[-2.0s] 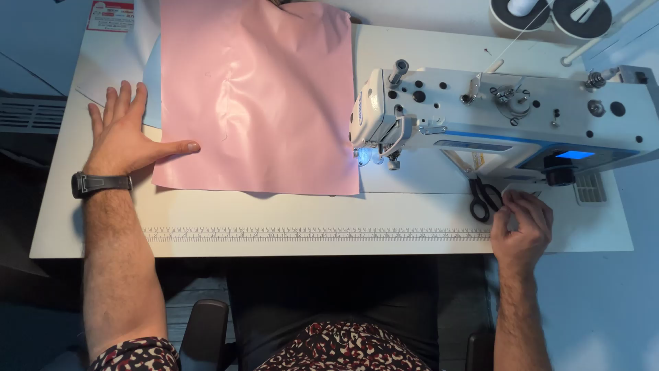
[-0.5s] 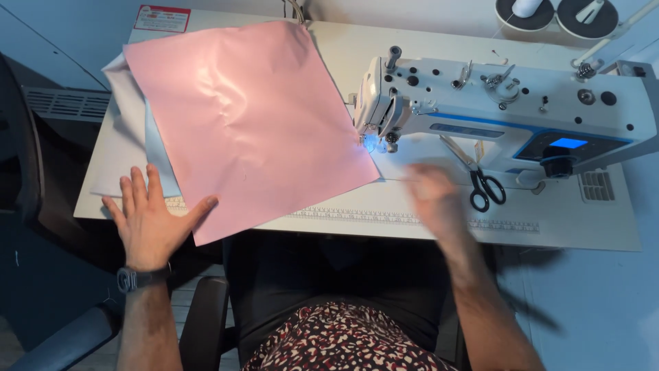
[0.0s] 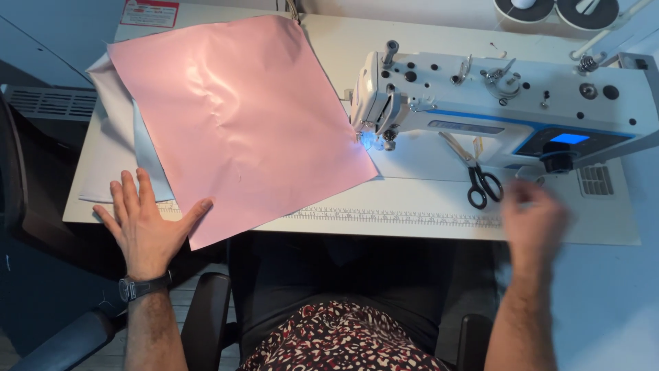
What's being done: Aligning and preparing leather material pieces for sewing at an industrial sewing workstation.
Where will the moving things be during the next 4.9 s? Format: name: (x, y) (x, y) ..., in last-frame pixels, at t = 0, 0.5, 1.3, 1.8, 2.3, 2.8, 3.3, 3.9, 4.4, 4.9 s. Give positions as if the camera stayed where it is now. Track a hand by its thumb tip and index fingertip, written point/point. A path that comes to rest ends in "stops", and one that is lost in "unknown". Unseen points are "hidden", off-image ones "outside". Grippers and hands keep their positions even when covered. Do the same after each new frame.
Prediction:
pink, blue and white layered leather panels: (229, 126) (232, 123) (215, 135) (216, 140) (215, 136) (209, 119) (198, 113) stops
black-handled scissors: (474, 170) (474, 170) (472, 186) (388, 196) (384, 193) (475, 187) stops
left hand: (210, 205)/(136, 171) (212, 204)/(136, 168) (188, 216)/(117, 178) (187, 218)/(117, 180) (187, 217)/(117, 178) (242, 193)/(212, 164) (291, 209)/(275, 199) (334, 191)/(345, 169) (350, 179)/(348, 159) (349, 112)/(351, 90)
right hand: (520, 187)/(526, 185) (637, 145)/(631, 128) (470, 216)/(485, 209) (403, 205)/(404, 234) (397, 201)/(404, 228) (479, 217)/(491, 204) (361, 143)/(366, 132) (357, 189)/(363, 188) (352, 198)/(358, 194) (354, 206)/(357, 200)

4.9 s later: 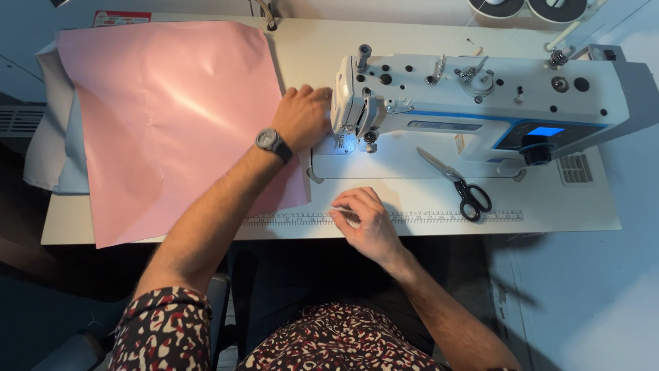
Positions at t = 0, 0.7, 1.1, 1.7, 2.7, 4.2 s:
pink, blue and white layered leather panels: (170, 126) (143, 151) (143, 220) (126, 366) outside outside
left hand: (324, 121)/(325, 100) (99, 203)/(49, 188) (68, 232)/(50, 224) outside outside/(260, 360) outside
right hand: (332, 214)/(335, 208) (289, 236)/(285, 204) (262, 339)/(240, 309) (234, 160)/(218, 130) (283, 302)/(254, 305) outside

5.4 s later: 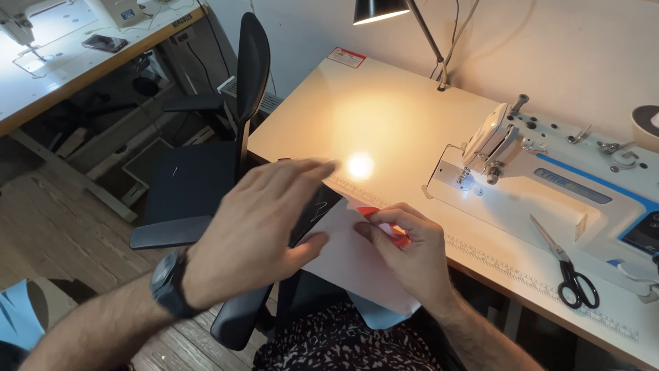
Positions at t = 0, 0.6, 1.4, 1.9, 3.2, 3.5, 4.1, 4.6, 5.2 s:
pink, blue and white layered leather panels: (345, 253) (352, 269) (366, 281) (383, 288) (386, 287) (384, 287) (382, 283) (386, 287) (379, 275)
left hand: (331, 233)/(323, 180) (346, 252)/(349, 233) (366, 273)/(366, 256) (374, 267)/(379, 254) (380, 258)/(385, 228) (379, 260)/(384, 239) (375, 253)/(374, 249) (384, 277)/(388, 252) (361, 240)/(361, 237)
right hand: (366, 233)/(365, 221) (381, 261)/(393, 226) (384, 281)/(389, 262) (392, 272)/(397, 263) (396, 268)/(397, 255) (394, 268)/(394, 254) (388, 272)/(391, 259) (397, 272)/(399, 261) (419, 280)/(416, 265)

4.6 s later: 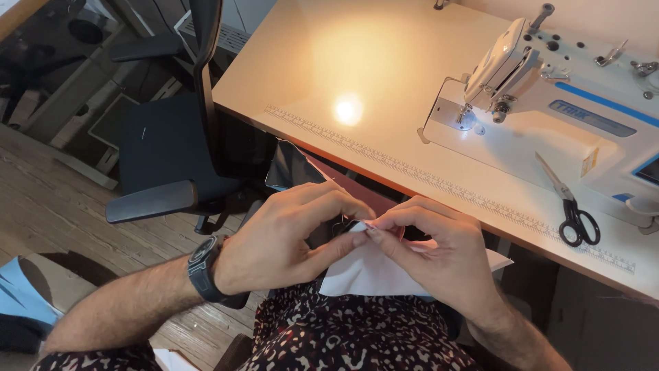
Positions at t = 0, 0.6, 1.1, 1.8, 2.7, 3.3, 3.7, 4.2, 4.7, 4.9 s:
pink, blue and white layered leather panels: (362, 256) (356, 239) (321, 202) (305, 169) (313, 161) (307, 161) (302, 165) (299, 156) stops
left hand: (358, 248)/(360, 218) (330, 207)/(330, 203) (242, 102)/(249, 93) (363, 75)/(364, 76) (389, 113)/(390, 113) (381, 121)/(386, 120) (369, 140)/(387, 117) (371, 140)/(392, 117) (371, 144)/(389, 119) (383, 121)/(385, 121)
right hand: (375, 235)/(376, 223) (400, 237)/(396, 220) (330, 178)/(350, 180) (357, 178)/(351, 180) (361, 205)/(356, 216) (357, 208)/(351, 212) (362, 202)/(352, 208) stops

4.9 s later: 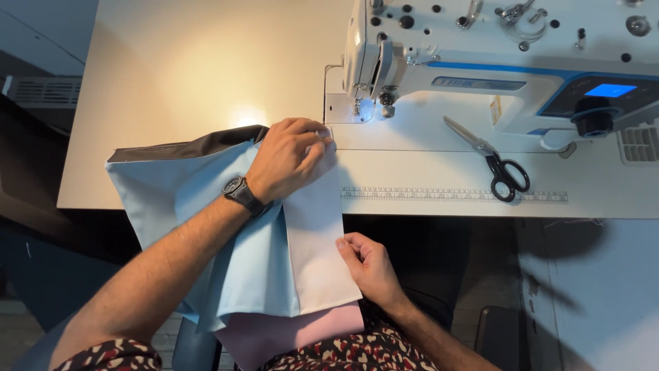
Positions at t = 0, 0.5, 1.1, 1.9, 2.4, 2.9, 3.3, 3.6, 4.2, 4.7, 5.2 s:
pink, blue and white layered leather panels: (245, 229) (239, 236) (241, 232) (249, 185) (247, 188) (250, 183) (251, 177) stops
left hand: (323, 147)/(324, 144) (330, 135)/(311, 119) (335, 130)/(322, 131) (359, 111)/(343, 106) (357, 128)/(351, 119) (348, 137)/(363, 113) (346, 133)/(363, 110) (346, 129)/(362, 108) (345, 130)/(362, 106) (343, 131)/(359, 106) (345, 126)/(353, 108)
right hand: (339, 242)/(335, 248) (336, 246)/(333, 248) (336, 248)/(333, 250) (347, 222)/(344, 228) (347, 223)/(344, 231) (349, 221)/(345, 229) (347, 214)/(342, 219) (349, 215)/(343, 219) (392, 140)/(395, 138) (367, 106)/(369, 105) (367, 121)/(367, 105)

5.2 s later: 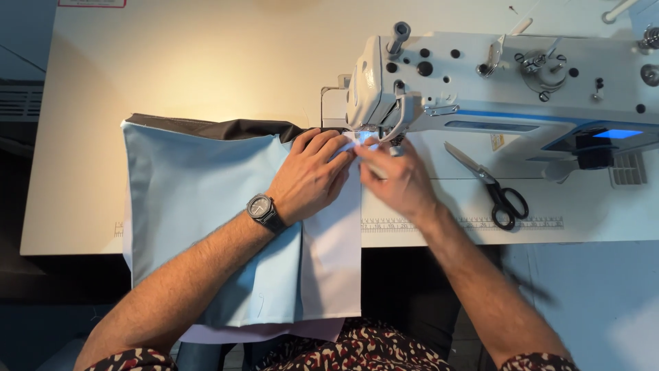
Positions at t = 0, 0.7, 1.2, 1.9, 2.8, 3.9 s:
left hand: (342, 172)/(351, 153) (343, 141)/(340, 142) (345, 157)/(338, 154) (342, 171)/(349, 151) (344, 173)/(351, 155) (339, 175)/(357, 150)
right hand: (364, 164)/(364, 148) (358, 173)/(358, 156) (356, 172)/(359, 153) (361, 179)/(359, 161) (360, 177)/(363, 169) (349, 258)/(346, 262)

